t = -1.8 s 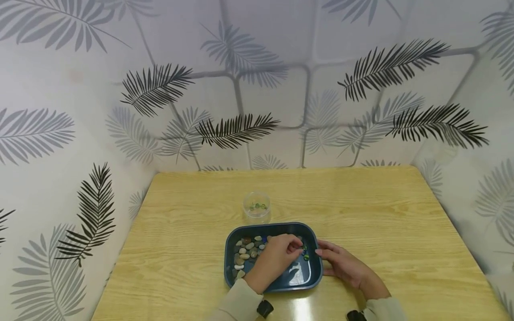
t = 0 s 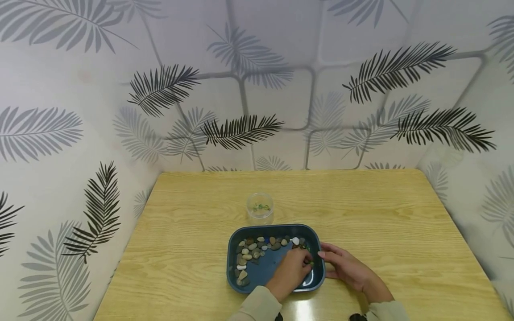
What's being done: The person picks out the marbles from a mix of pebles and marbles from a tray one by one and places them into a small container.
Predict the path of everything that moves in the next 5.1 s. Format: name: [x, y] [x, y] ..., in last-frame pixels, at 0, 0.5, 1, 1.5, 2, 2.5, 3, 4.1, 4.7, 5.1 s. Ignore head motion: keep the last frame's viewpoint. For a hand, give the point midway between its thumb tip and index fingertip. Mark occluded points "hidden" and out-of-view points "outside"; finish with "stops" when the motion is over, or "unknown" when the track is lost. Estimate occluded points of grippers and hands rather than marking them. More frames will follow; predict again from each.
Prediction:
yellow-green glass marble: [312, 263] [312, 263] [312, 264] [313, 261] [299, 250] [261, 229] [246, 217] [251, 206] [253, 206] hidden
left hand: [310, 255] [310, 256] [311, 256] [311, 253] [298, 242] [263, 223] [250, 213] [255, 202] stops

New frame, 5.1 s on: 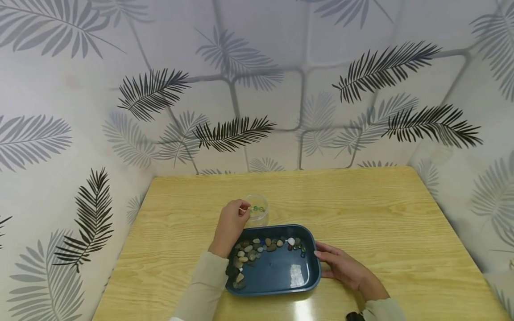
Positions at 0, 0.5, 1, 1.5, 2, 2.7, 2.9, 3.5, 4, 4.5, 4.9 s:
blue glass marble: [303, 255] [303, 255] [303, 255] [303, 255] [303, 255] hidden hidden hidden [304, 259] [289, 250] [273, 237]
left hand: [252, 205] [270, 217] [287, 234] [298, 248] [303, 249] [303, 247] [303, 249] [304, 254] [302, 251] [288, 241] [274, 231]

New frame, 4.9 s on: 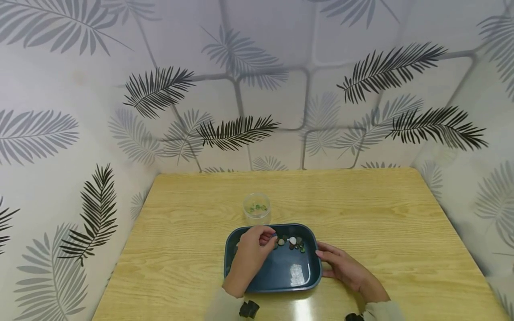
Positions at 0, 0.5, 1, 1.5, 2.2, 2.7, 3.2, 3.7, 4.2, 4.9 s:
blue glass marble: [275, 235] [255, 210] [261, 207] hidden hidden hidden hidden hidden hidden hidden
left hand: [276, 229] [259, 208] [262, 202] [265, 201] [267, 198] [263, 197] [270, 203] [276, 213] [288, 229] [298, 241]

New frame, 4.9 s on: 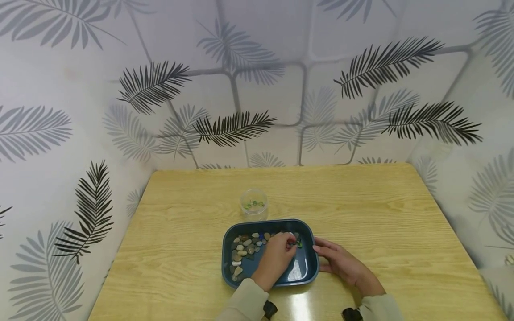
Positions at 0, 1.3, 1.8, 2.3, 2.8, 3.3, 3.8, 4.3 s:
green glass marble: [299, 245] hidden hidden hidden hidden [300, 246] [271, 219] [254, 205]
left hand: [295, 236] [301, 239] [304, 243] [305, 247] [305, 247] [298, 239] [273, 215] [256, 203]

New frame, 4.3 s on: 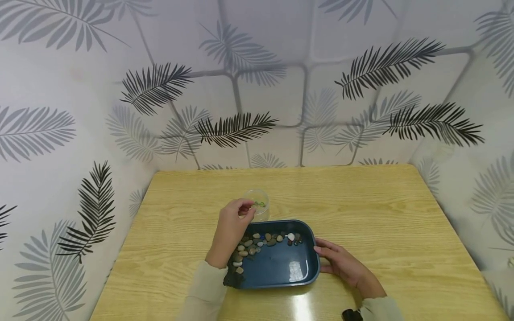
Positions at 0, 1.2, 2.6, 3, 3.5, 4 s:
left hand: [257, 204] [264, 198] [269, 199] [275, 208] [284, 227] [286, 236]

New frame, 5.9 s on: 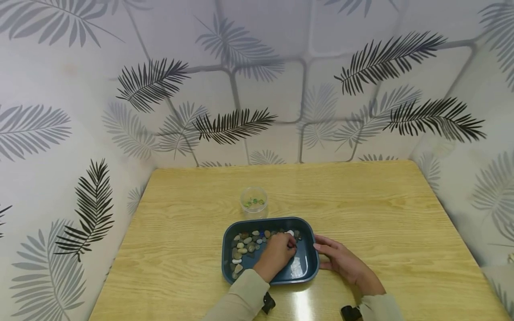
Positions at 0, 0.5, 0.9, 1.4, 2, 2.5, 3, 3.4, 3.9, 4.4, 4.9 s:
dark red glass marble: [295, 247] [295, 247] [296, 245] [284, 232] [263, 209] [257, 200] [262, 201] hidden hidden hidden hidden
left hand: [294, 239] [294, 240] [295, 238] [284, 226] [265, 207] [260, 197] [263, 197] [265, 199] [264, 197] [263, 196] [267, 200]

